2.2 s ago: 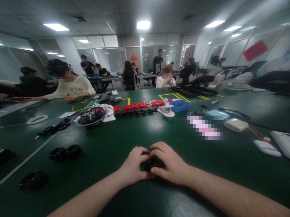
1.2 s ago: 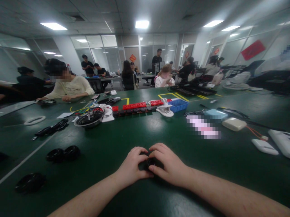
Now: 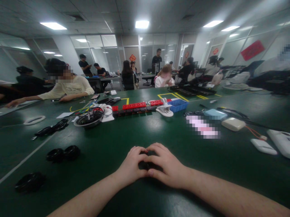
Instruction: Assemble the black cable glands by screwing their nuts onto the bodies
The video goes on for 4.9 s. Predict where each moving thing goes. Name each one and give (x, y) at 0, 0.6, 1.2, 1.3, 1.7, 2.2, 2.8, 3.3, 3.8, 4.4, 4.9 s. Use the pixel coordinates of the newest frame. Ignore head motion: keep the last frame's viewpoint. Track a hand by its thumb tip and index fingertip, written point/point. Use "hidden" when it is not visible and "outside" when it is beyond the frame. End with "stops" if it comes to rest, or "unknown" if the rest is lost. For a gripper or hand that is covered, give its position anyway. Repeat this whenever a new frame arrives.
black cable gland nut: (150, 165) (151, 160) (151, 160) (151, 159) (152, 164) (150, 163) (151, 165) (150, 165) (151, 162) (151, 163) (161, 150)
right hand: (149, 173)/(143, 163) (151, 176)/(150, 175) (153, 165)/(155, 168) (153, 163)/(156, 167) (153, 161)/(154, 161) (151, 165)/(151, 160) (149, 175)/(144, 160) (150, 175)/(144, 160) (151, 171)/(147, 159) (151, 172)/(147, 161) (158, 153)/(157, 146)

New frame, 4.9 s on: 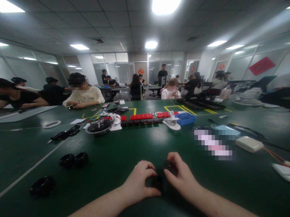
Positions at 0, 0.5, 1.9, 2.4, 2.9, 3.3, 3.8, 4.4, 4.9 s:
black cable gland body: (156, 182) (154, 177) (155, 177) (155, 177) (154, 177) stops
black cable gland nut: (169, 166) (174, 153) (167, 173) stops
left hand: (159, 198)/(158, 180) (157, 188)/(153, 176) (155, 188)/(155, 170) (155, 186)/(155, 172) (153, 182)/(155, 179) (152, 182)/(153, 181) (154, 183)/(156, 180) (154, 183)/(155, 173) (156, 185)/(158, 176)
right hand: (166, 170)/(166, 162) (172, 158)/(174, 160) (164, 176)/(167, 177) (165, 177)/(167, 172) (165, 177)/(167, 173) (165, 178)/(167, 173) (165, 178)/(167, 171) (165, 178)/(167, 173) (165, 178)/(165, 170)

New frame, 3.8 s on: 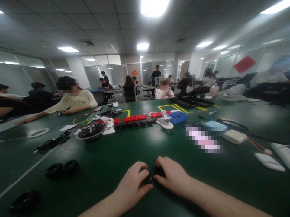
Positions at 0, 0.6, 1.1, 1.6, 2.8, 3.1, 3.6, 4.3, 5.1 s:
black cable gland body: (147, 177) (145, 178) (145, 179) (129, 179) (69, 202) (58, 202) (52, 192) (55, 192) (54, 192)
left hand: (147, 184)/(149, 180) (147, 183)/(148, 173) (149, 185)/(151, 176) (134, 180)/(134, 174) (74, 205)/(77, 196) (66, 203)/(68, 195) (57, 196)/(58, 190) (58, 193)/(60, 188) (55, 205)/(75, 183)

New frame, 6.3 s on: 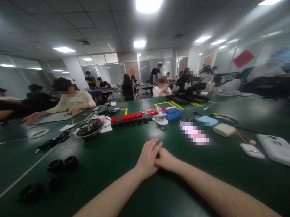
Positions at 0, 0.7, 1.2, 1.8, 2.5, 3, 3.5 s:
black cable gland nut: (151, 156) (151, 150) (147, 152) (93, 161) (38, 182) (52, 181) (54, 181)
left hand: (156, 161)/(161, 144) (154, 150)/(152, 149) (148, 155)/(149, 148) (95, 161)/(96, 154) (52, 176)/(47, 172) (62, 179)/(54, 175) (63, 180)/(56, 174)
right hand: (152, 161)/(147, 153) (153, 146)/(153, 156) (152, 147)/(152, 152) (151, 154)/(151, 156) (149, 160)/(149, 162) stops

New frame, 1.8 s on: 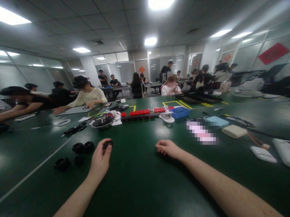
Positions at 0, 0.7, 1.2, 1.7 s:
black cable gland nut: (108, 145) (68, 156) (76, 158) (77, 158)
left hand: (110, 145)/(110, 140) (77, 154)/(73, 150) (83, 158)/(78, 154) (84, 159)/(78, 154)

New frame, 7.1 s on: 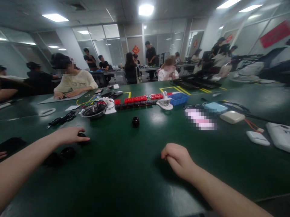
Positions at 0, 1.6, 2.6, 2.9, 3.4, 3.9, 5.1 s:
black cable gland: (82, 137) (101, 140) (155, 132) (156, 125) (152, 120) (149, 120) (146, 120)
black cable gland: (53, 160) (53, 160) (53, 160) (53, 160) (53, 160) (53, 160) (51, 154)
left hand: (89, 137)/(85, 131) (102, 144)/(102, 139) (153, 140)/(153, 130) (154, 132)/(154, 124) (150, 126)/(150, 119) (150, 126)/(147, 119) (54, 156)/(59, 146)
right hand: (169, 154)/(165, 161) (168, 157)/(162, 162) (166, 161)/(160, 167) (166, 161)/(160, 166) (168, 160)/(161, 163) (168, 157)/(162, 161) (168, 152)/(164, 156)

